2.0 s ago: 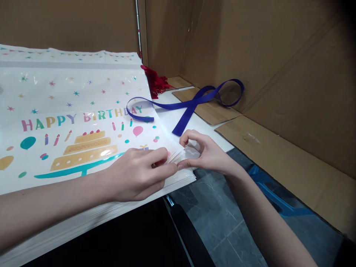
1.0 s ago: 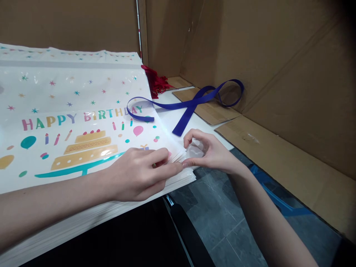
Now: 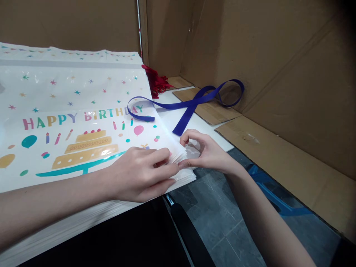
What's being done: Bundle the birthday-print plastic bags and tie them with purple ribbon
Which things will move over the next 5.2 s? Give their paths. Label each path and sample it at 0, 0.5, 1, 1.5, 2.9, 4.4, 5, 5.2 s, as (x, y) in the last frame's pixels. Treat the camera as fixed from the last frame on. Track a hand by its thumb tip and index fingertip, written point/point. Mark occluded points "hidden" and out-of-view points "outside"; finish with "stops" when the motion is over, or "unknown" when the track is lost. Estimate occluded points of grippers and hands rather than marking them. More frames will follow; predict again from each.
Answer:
left hand: (169, 180)/(173, 169) (166, 174)/(180, 167) (166, 175)/(183, 166) (165, 174)/(179, 165) (169, 181)/(170, 169) (167, 177)/(175, 170) (166, 175)/(181, 167) (168, 178)/(173, 169)

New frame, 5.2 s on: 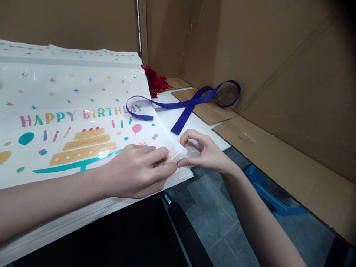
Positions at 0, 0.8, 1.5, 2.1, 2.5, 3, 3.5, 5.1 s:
stack of birthday-print plastic bags: (82, 125) (82, 125) (81, 125) (82, 125) (81, 125) (83, 125) (82, 125) (61, 129)
left hand: (165, 174)/(171, 166) (165, 174)/(169, 166) (163, 171)/(174, 164) (165, 175)/(168, 167) (163, 170)/(176, 163) (157, 169)/(163, 165) (155, 160)/(160, 159) (148, 150)/(164, 140)
right hand: (176, 165)/(183, 148) (175, 163)/(181, 148) (177, 163)/(182, 148) (173, 159)/(181, 147) (179, 156)/(183, 146) (177, 157)/(177, 145) (165, 162)/(168, 153) (136, 166)/(133, 159)

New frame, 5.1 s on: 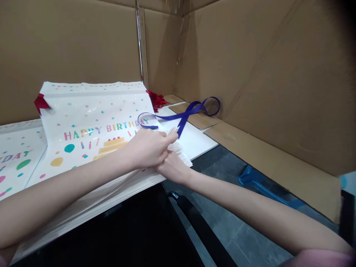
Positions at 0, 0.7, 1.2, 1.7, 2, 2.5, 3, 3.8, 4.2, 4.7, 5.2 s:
stack of birthday-print plastic bags: (107, 136) (108, 136) (103, 143) (101, 143) (102, 142) (102, 140) (106, 138) (109, 138) (108, 138) (108, 137) (113, 134)
left hand: (163, 146)/(172, 140) (167, 150)/(173, 147) (134, 174)/(169, 153) (139, 168)/(165, 152) (136, 169)/(164, 152) (141, 167)/(162, 151) (134, 167)/(165, 152) (140, 168)/(167, 151) (144, 167)/(166, 155) (137, 167)/(164, 156) (135, 167)/(167, 153)

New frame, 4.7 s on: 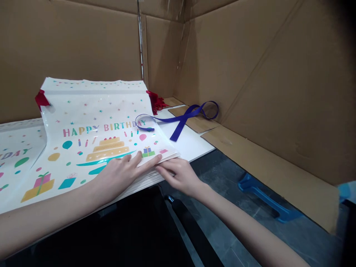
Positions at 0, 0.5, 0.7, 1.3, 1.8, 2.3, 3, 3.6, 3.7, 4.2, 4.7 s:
stack of birthday-print plastic bags: (103, 136) (108, 132) (109, 132) (111, 130) (114, 129) stops
left hand: (131, 166)/(158, 157) (129, 166)/(161, 154) (132, 167)/(164, 151) (161, 160)/(171, 156) (165, 161)/(166, 158) (161, 158)/(171, 153) (164, 158)/(168, 154) (165, 160)/(169, 152) (162, 158)/(170, 152) (164, 159)/(168, 154) (164, 159)/(166, 154)
right hand: (158, 168)/(157, 170) (169, 151)/(173, 164) (169, 151)/(173, 164) (170, 152)/(174, 164) (176, 158)/(170, 151) (178, 147)/(176, 146) (177, 149)/(175, 145) (175, 152)/(174, 145) (177, 151)/(177, 144) (174, 152)/(172, 147) (172, 153)/(171, 147)

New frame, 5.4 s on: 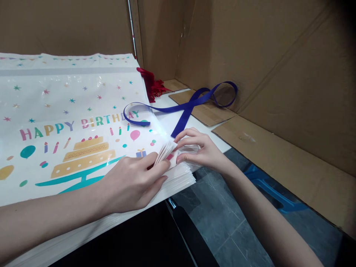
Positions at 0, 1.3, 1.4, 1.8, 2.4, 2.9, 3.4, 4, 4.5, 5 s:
left hand: (161, 177)/(167, 165) (160, 175)/(166, 165) (162, 176)/(165, 165) (158, 174)/(170, 164) (160, 175)/(167, 168) (157, 173)/(174, 161) (157, 173)/(169, 162) (156, 175)/(172, 164) (163, 178)/(164, 165) (159, 173)/(164, 164)
right hand: (175, 161)/(173, 150) (174, 164)/(174, 152) (175, 163)/(175, 150) (176, 165)/(175, 152) (176, 167)/(174, 152) (178, 164)/(177, 149) (177, 162)/(178, 145) (176, 162)/(179, 147) stops

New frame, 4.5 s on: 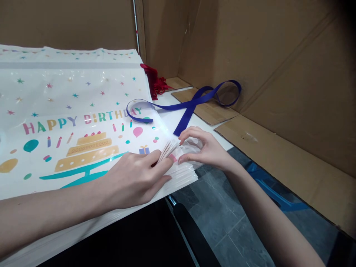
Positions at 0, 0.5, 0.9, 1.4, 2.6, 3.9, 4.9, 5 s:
left hand: (166, 174)/(167, 162) (162, 169)/(167, 161) (166, 172)/(168, 161) (160, 169)/(172, 160) (166, 173)/(164, 164) (159, 168)/(162, 163) (160, 170)/(167, 163) (162, 173)/(162, 166)

